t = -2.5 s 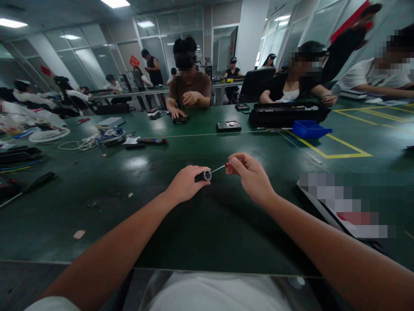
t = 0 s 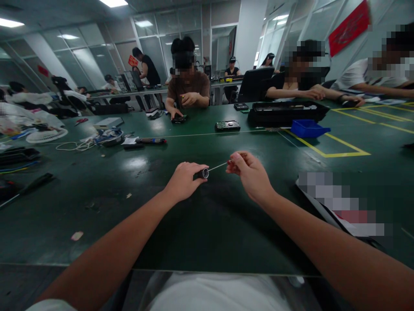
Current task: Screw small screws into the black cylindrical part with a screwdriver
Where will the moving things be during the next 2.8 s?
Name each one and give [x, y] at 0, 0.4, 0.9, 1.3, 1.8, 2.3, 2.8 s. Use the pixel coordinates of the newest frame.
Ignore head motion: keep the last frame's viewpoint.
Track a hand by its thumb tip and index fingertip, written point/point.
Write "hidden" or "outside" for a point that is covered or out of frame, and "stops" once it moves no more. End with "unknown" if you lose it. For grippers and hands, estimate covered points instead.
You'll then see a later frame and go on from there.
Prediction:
black cylindrical part with silver rim: [202, 174] [201, 173] [201, 173] [200, 174] [201, 172] [193, 165] [196, 178]
small round metal insert: [206, 173] [205, 171] [204, 172] [204, 173] [207, 174] [200, 183] hidden
left hand: [206, 179]/[209, 169] [206, 179]/[208, 168] [205, 179]/[207, 168] [205, 179]/[208, 168] [205, 177]/[208, 168] [198, 168]/[199, 162] [202, 183]/[203, 177]
right hand: [232, 153]/[230, 158] [228, 157]/[227, 162] [228, 160]/[224, 169] [229, 162]/[224, 162] [236, 151]/[234, 160] stops

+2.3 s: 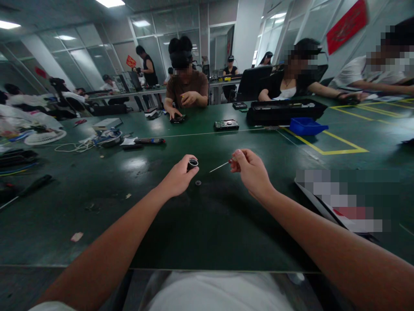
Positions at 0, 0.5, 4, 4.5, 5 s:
black cylindrical part with silver rim: [192, 164] [195, 178] hidden [141, 155] [204, 170]
small red-handled screwdriver: [228, 162] [227, 163] [227, 165] [229, 164] [234, 153]
small round metal insert: [199, 182] hidden hidden hidden [204, 171]
left hand: [197, 168]/[197, 162] [201, 183]/[202, 177] unknown
right hand: [235, 150]/[232, 157] [234, 151]/[231, 159] [232, 153]/[229, 160] [235, 151]/[231, 159] [245, 146]/[241, 149]

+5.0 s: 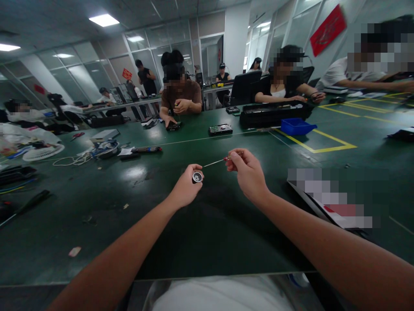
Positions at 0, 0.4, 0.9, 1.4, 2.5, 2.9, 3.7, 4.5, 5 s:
small red-handled screwdriver: [223, 160] [214, 167] [212, 169] [210, 174] [210, 175] [210, 173] [215, 168] [211, 174] [213, 174]
right hand: [231, 153]/[228, 155] [219, 161]/[217, 162] [214, 166]/[215, 168] [210, 172]/[220, 178] [214, 171]/[210, 169] [213, 170]/[211, 167] [220, 158]/[219, 164] [212, 168]/[212, 173] [217, 164]/[213, 166]

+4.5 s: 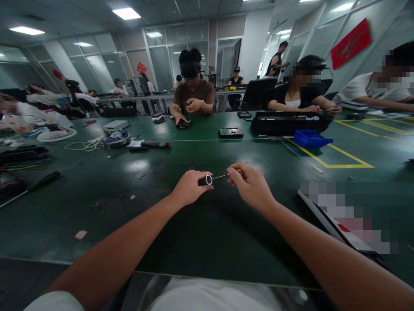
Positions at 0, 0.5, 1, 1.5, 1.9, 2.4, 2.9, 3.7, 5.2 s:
black cylindrical part with silver rim: [206, 181] [206, 179] [208, 182] [208, 183] [208, 182] [209, 183] [205, 176] [218, 183] hidden
small red-handled screwdriver: [226, 175] [228, 176] [232, 171] [229, 173] [232, 172] [229, 174] [234, 171] [239, 167] [235, 169]
small round metal insert: [209, 180] [209, 178] [211, 181] [212, 182] [212, 182] [213, 183] [221, 185] hidden hidden
left hand: [213, 187]/[213, 176] [212, 186]/[212, 175] [214, 189]/[215, 177] [215, 190]/[215, 178] [215, 190]/[216, 178] [215, 191]/[215, 179] [212, 182]/[211, 174] [223, 186]/[223, 181] unknown
right hand: [229, 170]/[227, 174] [234, 166]/[229, 168] [239, 159]/[237, 166] [234, 164]/[231, 168] [236, 165]/[234, 168] [234, 167]/[231, 170] [239, 163]/[237, 167] [246, 160]/[243, 162] [240, 161]/[238, 166]

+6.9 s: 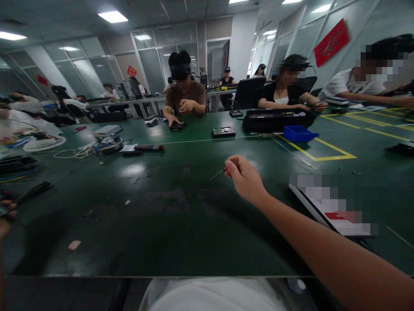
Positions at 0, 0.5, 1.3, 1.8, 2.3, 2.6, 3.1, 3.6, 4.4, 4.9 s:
black cylindrical part with silver rim: hidden hidden [107, 165] [188, 167] [206, 172] [205, 171] [205, 169] [202, 170] stops
small red-handled screwdriver: [224, 169] [224, 169] [224, 170] [228, 163] [229, 164] [224, 164] [223, 161] [222, 161] [222, 163] [222, 165]
right hand: [227, 161]/[225, 165] [226, 161]/[224, 166] [227, 162]/[225, 165] [232, 159]/[230, 161] [234, 158]/[232, 160] [228, 161]/[227, 160] stops

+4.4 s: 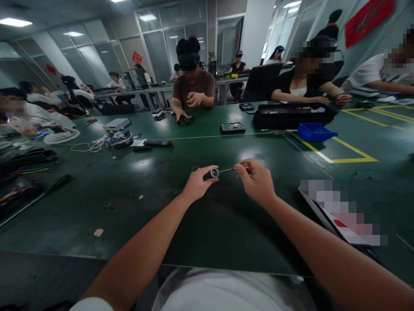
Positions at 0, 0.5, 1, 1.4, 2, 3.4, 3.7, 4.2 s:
right hand: [237, 165]/[236, 168] [240, 165]/[237, 165] [244, 166]/[241, 163] [242, 164]/[239, 166] [245, 160]/[243, 164] [238, 167]/[233, 167] [240, 164]/[238, 167] [244, 161]/[241, 166]

